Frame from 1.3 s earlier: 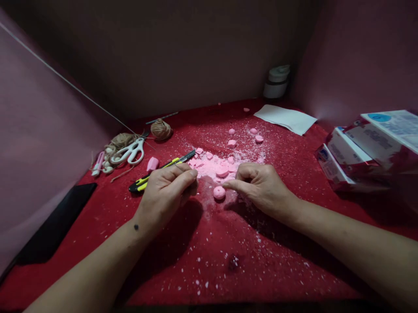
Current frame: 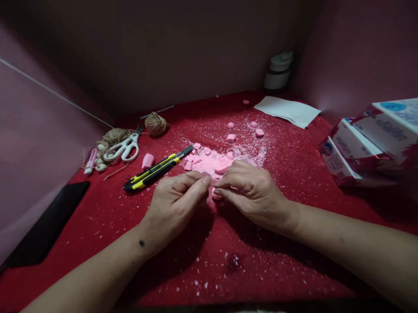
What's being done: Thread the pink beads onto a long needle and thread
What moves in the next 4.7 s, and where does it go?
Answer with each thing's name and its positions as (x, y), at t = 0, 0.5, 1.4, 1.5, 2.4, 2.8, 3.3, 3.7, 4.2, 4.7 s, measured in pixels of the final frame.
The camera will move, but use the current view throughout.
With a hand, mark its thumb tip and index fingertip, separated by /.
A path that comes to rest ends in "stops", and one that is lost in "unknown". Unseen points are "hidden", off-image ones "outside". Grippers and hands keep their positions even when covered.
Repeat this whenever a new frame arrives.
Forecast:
long thin metal needle: (101, 121) (103, 126) (99, 147) (100, 146) (143, 119) (165, 108) (166, 113) (186, 113) (201, 113) (206, 113)
left hand: (209, 182)/(208, 201) (197, 170)/(198, 176) (210, 180)/(210, 190) (211, 182)/(210, 190) (220, 186)/(217, 195) (220, 186)/(218, 191) (222, 191)/(221, 198) (213, 184)/(210, 194) (215, 182)/(210, 193) (215, 182)/(210, 192)
right hand: (215, 190)/(215, 196) (228, 180)/(219, 183) (218, 193)/(220, 194) (218, 194)/(221, 195) (220, 194)/(223, 196) (219, 196)/(218, 195) (218, 195)/(223, 197) stops

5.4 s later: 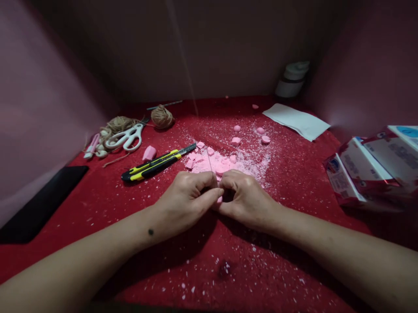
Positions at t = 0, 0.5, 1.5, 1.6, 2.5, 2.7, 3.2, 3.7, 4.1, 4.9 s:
long thin metal needle: (195, 103) (201, 96) (212, 92) (211, 92) (196, 88) (205, 94) (219, 91) (261, 102) (260, 99) (259, 93)
left hand: (219, 189)/(217, 202) (219, 188)/(217, 201) (215, 184)/(211, 195) (215, 188)/(213, 199) (218, 188)/(218, 203) (217, 177)/(215, 187) (227, 186)/(225, 195) (219, 195)/(222, 204) (210, 177)/(204, 189) (224, 194)/(222, 207)
right hand: (218, 199)/(223, 201) (217, 199)/(222, 201) (216, 197)/(221, 200) (216, 198)/(223, 200) (215, 201)/(222, 200) (216, 199)/(219, 200) (216, 201)/(220, 201) (215, 202)/(219, 201) (216, 202)/(221, 201) (212, 202)/(214, 199)

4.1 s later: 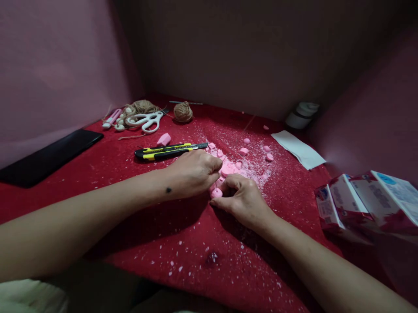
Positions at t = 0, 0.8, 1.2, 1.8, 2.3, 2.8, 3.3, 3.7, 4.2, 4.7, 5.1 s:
long thin metal needle: (279, 120) (280, 115) (265, 116) (263, 114) (250, 116) (255, 114) (250, 116) (284, 124) (296, 123) (288, 124) (236, 118)
left hand: (217, 174)/(210, 182) (228, 190)/(223, 201) (220, 177)/(209, 184) (219, 177)/(209, 185) (224, 178)/(215, 186) (226, 182)/(218, 190) (229, 187)/(224, 196) (224, 194)/(214, 203) (224, 191)/(215, 200) (220, 186)/(211, 195) (227, 182)/(220, 192)

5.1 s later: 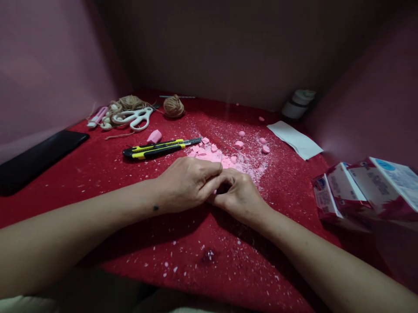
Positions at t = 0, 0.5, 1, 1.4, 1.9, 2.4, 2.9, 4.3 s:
long thin metal needle: (228, 109) (247, 107) (268, 109) (243, 101) (238, 104) (279, 117) (220, 101) (252, 108)
left hand: (222, 178)/(214, 188) (221, 174)/(226, 175) (217, 182)/(210, 190) (211, 172)/(205, 179) (216, 176)/(213, 183) (214, 180)/(210, 189) (215, 179)/(214, 188) (208, 176)/(201, 183)

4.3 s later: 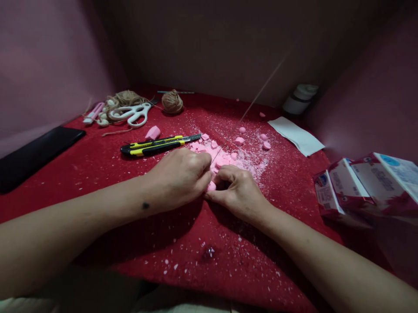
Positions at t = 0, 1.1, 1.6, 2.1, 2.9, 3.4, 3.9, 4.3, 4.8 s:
long thin metal needle: (253, 102) (246, 105) (228, 100) (220, 105) (191, 100) (199, 97) (223, 98) (271, 118) (292, 119)
left hand: (208, 173)/(201, 180) (210, 170)/(204, 177) (220, 173)/(211, 182) (226, 178)/(218, 191) (213, 165)/(203, 178) (210, 166)/(201, 177) (210, 171)/(200, 180) (211, 177)/(203, 183) (208, 178)/(202, 183)
right hand: (209, 190)/(218, 192) (210, 189)/(216, 192) (210, 190)/(213, 191) (209, 189)/(211, 190) (208, 192)/(218, 192) (208, 190)/(216, 191) (209, 188)/(214, 191) (209, 189)/(213, 191) (208, 188)/(207, 188)

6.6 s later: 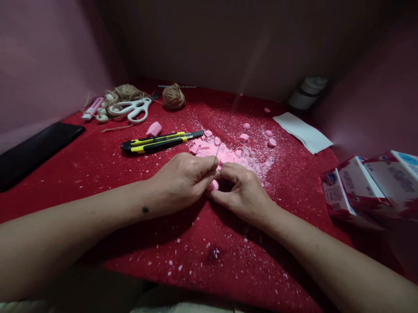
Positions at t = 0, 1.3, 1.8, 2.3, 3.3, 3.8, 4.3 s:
long thin metal needle: (239, 100) (196, 98) (246, 95) (227, 93) (164, 71) (91, 35) (99, 43)
round pink bead: (214, 185) (212, 184) (214, 185) (214, 184) (213, 185) (199, 249) (217, 210)
left hand: (215, 175)/(209, 184) (212, 167)/(205, 179) (214, 176)/(208, 185) (215, 175)/(207, 185) (208, 153)/(203, 165) (199, 140)/(191, 152) (196, 135)/(188, 147)
right hand: (213, 186)/(211, 186) (213, 187)/(213, 187) (213, 187)/(215, 188) (212, 186)/(212, 187) (214, 187)/(218, 189) (199, 254)/(192, 269) (215, 209)/(212, 219)

